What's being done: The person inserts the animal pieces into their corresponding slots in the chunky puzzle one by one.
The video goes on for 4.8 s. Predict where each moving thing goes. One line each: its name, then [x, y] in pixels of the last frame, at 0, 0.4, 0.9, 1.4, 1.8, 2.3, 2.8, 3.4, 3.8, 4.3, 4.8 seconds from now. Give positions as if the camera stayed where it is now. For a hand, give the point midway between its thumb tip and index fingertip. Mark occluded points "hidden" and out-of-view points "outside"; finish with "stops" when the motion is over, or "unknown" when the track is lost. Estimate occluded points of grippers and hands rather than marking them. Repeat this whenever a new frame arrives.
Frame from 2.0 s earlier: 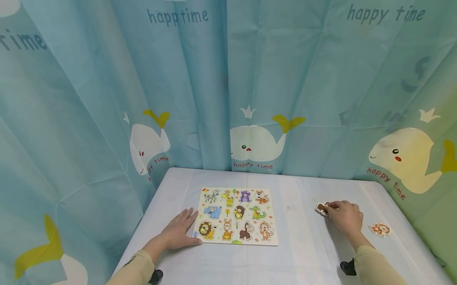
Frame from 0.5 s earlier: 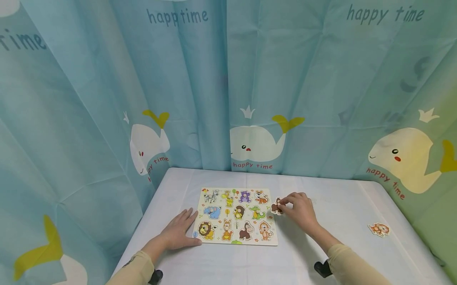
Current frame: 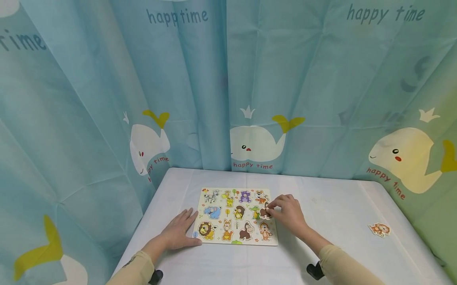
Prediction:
dark brown gorilla puzzle piece: [266, 213] [258, 217] [250, 226] [246, 231] stops
right hand: [268, 212] [260, 216] [251, 224] [248, 229] [247, 232] [247, 233] [247, 233] [247, 233] [250, 228] [281, 209] [305, 204]

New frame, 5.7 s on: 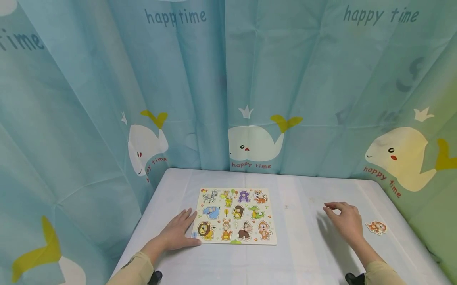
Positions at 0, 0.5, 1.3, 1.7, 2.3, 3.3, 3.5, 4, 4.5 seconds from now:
right hand: [326, 208] [341, 211] [373, 220] [383, 228] stops

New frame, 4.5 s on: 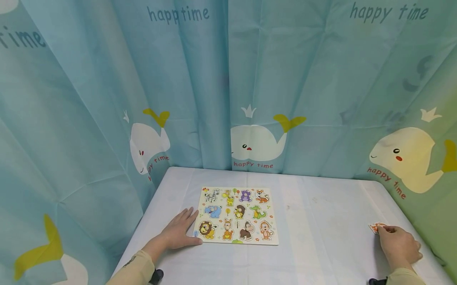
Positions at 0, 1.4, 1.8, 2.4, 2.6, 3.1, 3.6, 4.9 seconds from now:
orange monkey puzzle piece: [378, 228] [348, 212] [332, 209] [312, 207] [307, 207] [293, 209] [283, 214] [267, 228]
right hand: [385, 232] [354, 212] [336, 210] [314, 208] [311, 208] [296, 211] [284, 216] [268, 230]

